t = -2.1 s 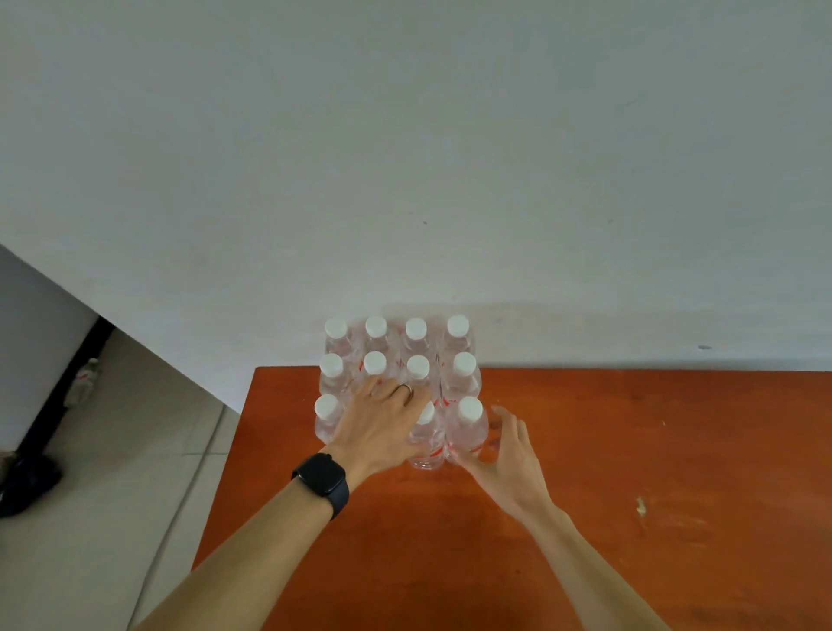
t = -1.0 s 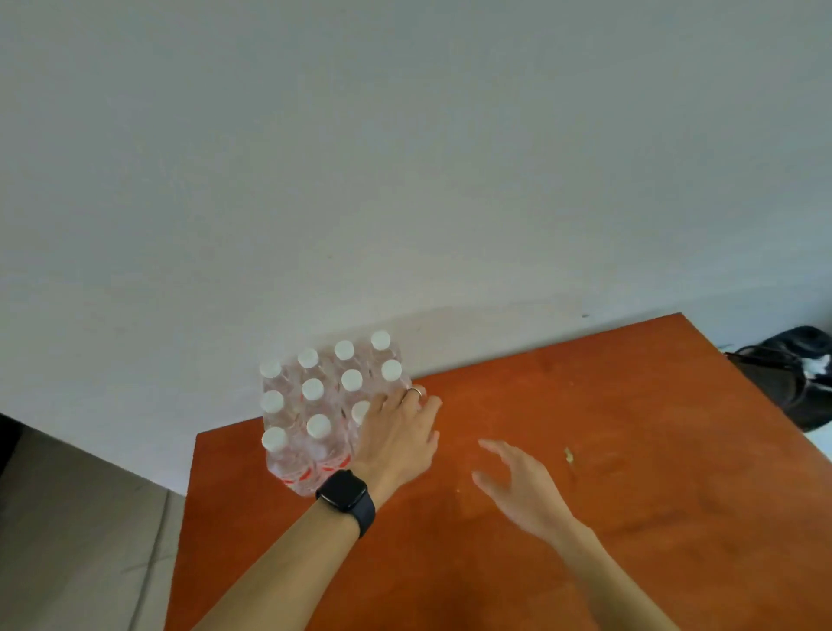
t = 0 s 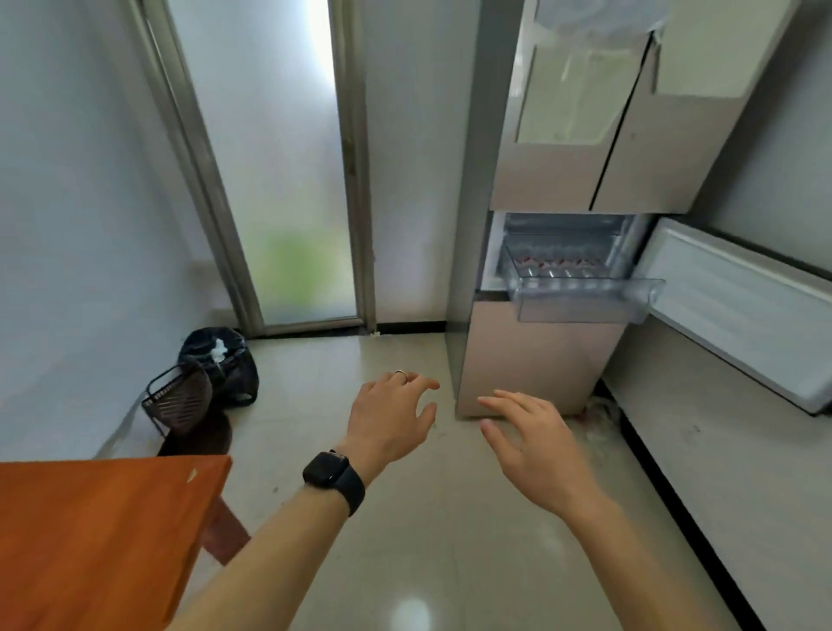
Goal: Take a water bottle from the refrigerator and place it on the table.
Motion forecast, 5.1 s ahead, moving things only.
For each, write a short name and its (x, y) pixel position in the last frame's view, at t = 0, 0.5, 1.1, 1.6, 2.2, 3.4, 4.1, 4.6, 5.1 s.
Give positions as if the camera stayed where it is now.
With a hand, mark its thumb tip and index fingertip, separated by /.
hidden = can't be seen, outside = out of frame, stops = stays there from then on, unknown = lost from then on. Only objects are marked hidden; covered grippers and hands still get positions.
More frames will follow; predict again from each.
clear water bottle with red label: hidden (581, 273) (581, 273) (581, 273) (582, 272) (582, 268) (573, 266) (539, 234) (489, 483)
clear water bottle with red label: hidden (596, 273) (596, 273) (596, 273) (598, 272) (614, 266) (604, 271) (575, 231) (510, 399)
left hand: (437, 398)/(439, 376) (551, 296)/(555, 283) (606, 262)/(606, 258) (607, 267)/(600, 271) (589, 263)/(591, 273) (595, 258)/(586, 252) (591, 265)/(574, 252) (567, 233)/(544, 213) (524, 455)/(480, 450)
right hand: (484, 422)/(481, 398) (593, 310)/(591, 297) (638, 263)/(641, 257) (614, 262)/(613, 264) (599, 268)/(597, 276) (614, 248)/(621, 250) (603, 269)/(603, 259) (581, 232)/(579, 214) (530, 422)/(506, 379)

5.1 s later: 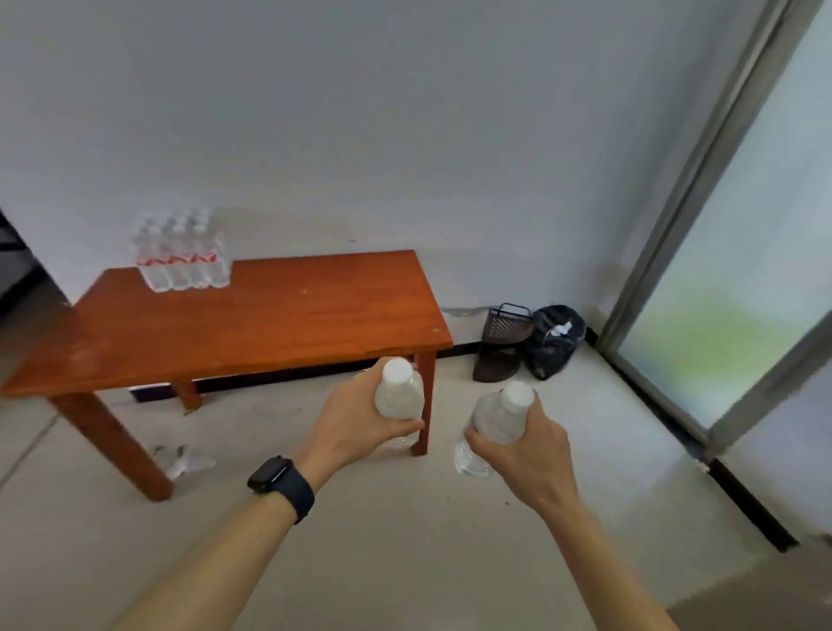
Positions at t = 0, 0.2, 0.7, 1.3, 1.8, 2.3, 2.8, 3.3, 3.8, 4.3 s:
clear water bottle with red label: (399, 401) (269, 402) (150, 350) (118, 292) (120, 257) (121, 251) (135, 269) stops
clear water bottle with red label: (494, 425) (364, 410) (225, 345) (172, 291) (147, 255) (151, 255) (169, 275) (166, 269) stops
left hand: (426, 424)/(409, 371) (300, 417)/(280, 377) (176, 359)/(157, 334) (139, 293)/(124, 287) (138, 266)/(130, 257) (139, 265)/(129, 248) (149, 281)/(134, 270) (151, 284)/(151, 279) (145, 296)/(141, 290) (233, 285)/(243, 285)
right hand: (466, 435)/(501, 401) (333, 420)/(370, 381) (201, 355)/(238, 337) (152, 297)/(186, 292) (136, 264)/(162, 255) (140, 266)/(170, 256) (155, 290)/(180, 281) (154, 285)/(178, 275) (155, 286)/(183, 278) (234, 290)/(246, 288)

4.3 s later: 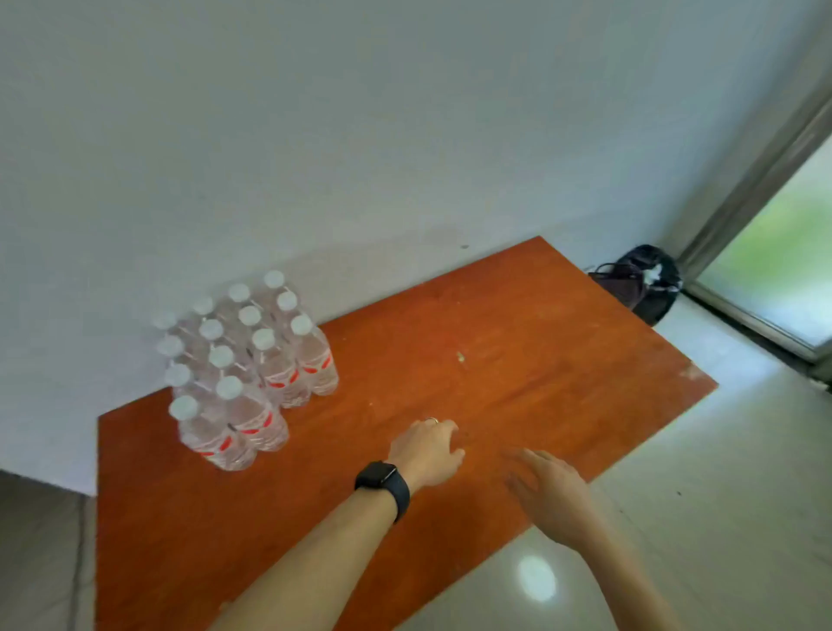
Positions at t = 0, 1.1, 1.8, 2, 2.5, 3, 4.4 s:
left hand: (465, 444)/(455, 422) outside outside outside outside outside outside
right hand: (505, 470)/(500, 446) outside outside outside outside outside outside

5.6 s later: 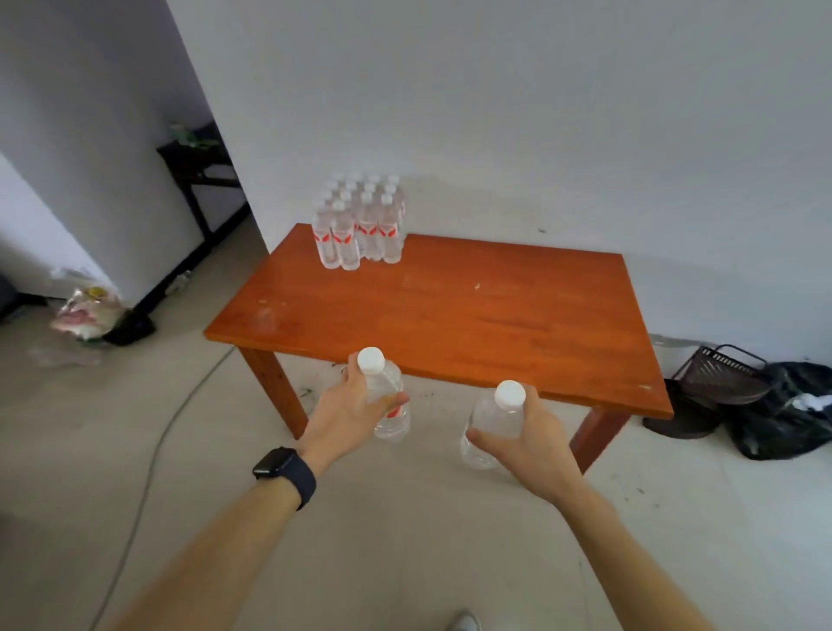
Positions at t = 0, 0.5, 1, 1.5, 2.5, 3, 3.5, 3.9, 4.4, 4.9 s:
clear water bottle with red label: (385, 394) (352, 307) (361, 240) (365, 233) (365, 241) stops
clear water bottle with red label: (493, 424) (409, 309) (383, 244) (381, 226) (385, 243) stops
left hand: (407, 390)/(370, 357) (370, 296)/(350, 278) (368, 234)/(357, 220) (367, 227)/(361, 201) (365, 224)/(371, 200) (427, 233)/(439, 230) (688, 423)/(724, 426) outside unknown
right hand: (469, 433)/(503, 391) (392, 315)/(410, 293) (378, 245)/(390, 236) (369, 232)/(387, 212) (386, 253)/(407, 242) (458, 253)/(468, 251) (724, 465)/(759, 459) outside unknown

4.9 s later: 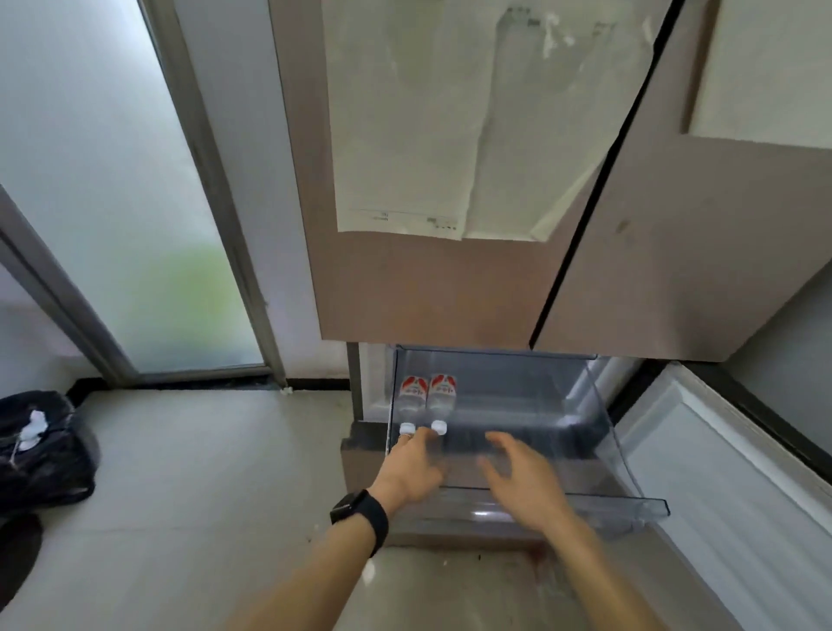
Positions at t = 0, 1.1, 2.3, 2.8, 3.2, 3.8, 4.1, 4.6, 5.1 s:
clear water bottle with red label: (412, 397) (438, 412) (466, 430) (345, 497) hidden hidden hidden hidden hidden
clear water bottle with red label: (442, 396) (486, 405) (545, 437) (448, 448) outside hidden hidden hidden hidden
left hand: (447, 463)/(438, 435) (456, 407)/(428, 433) (485, 452)/(466, 416) (388, 509)/(340, 460) unknown
right hand: (478, 460)/(484, 434) (497, 418)/(500, 442) (525, 453)/(544, 417) (431, 484)/(452, 412) unknown

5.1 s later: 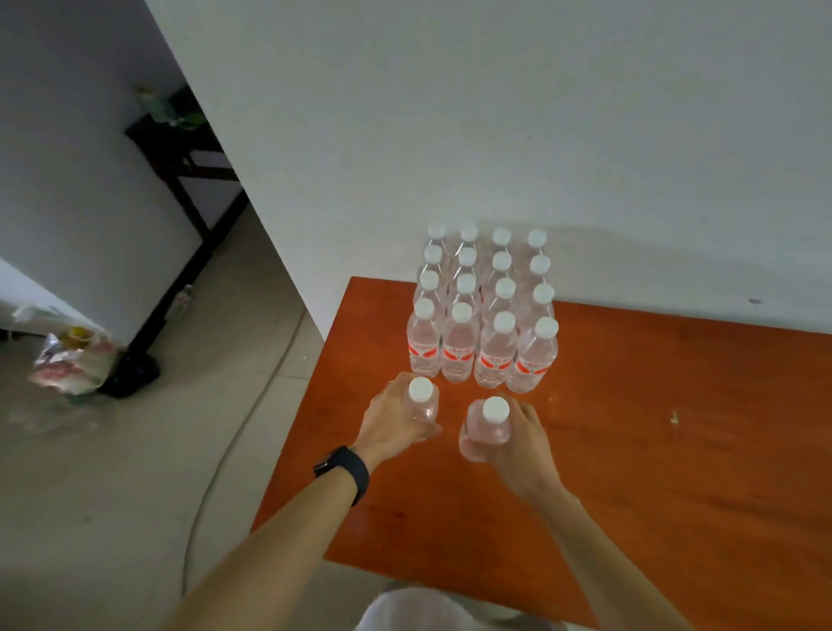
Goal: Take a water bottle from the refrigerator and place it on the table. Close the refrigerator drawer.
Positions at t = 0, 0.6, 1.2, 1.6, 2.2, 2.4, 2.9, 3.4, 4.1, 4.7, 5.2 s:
clear water bottle with red label: (421, 402) (419, 369) (419, 372) (421, 371) (421, 374) (420, 371) (420, 365) (420, 365) hidden hidden hidden
clear water bottle with red label: (485, 428) (465, 381) (462, 388) (460, 379) (459, 378) (458, 377) (457, 375) (457, 375) hidden hidden hidden
left hand: (443, 429)/(424, 384) (438, 388)/(428, 351) (441, 396)/(428, 363) (437, 384)/(423, 363) (428, 393)/(418, 376) (435, 392)/(421, 377) (444, 391)/(431, 399) outside unknown
right hand: (468, 439)/(487, 397) (440, 398)/(475, 351) (436, 406)/(468, 380) (432, 396)/(462, 371) (432, 393)/(459, 370) (434, 408)/(461, 373) (491, 403)/(500, 381) outside unknown

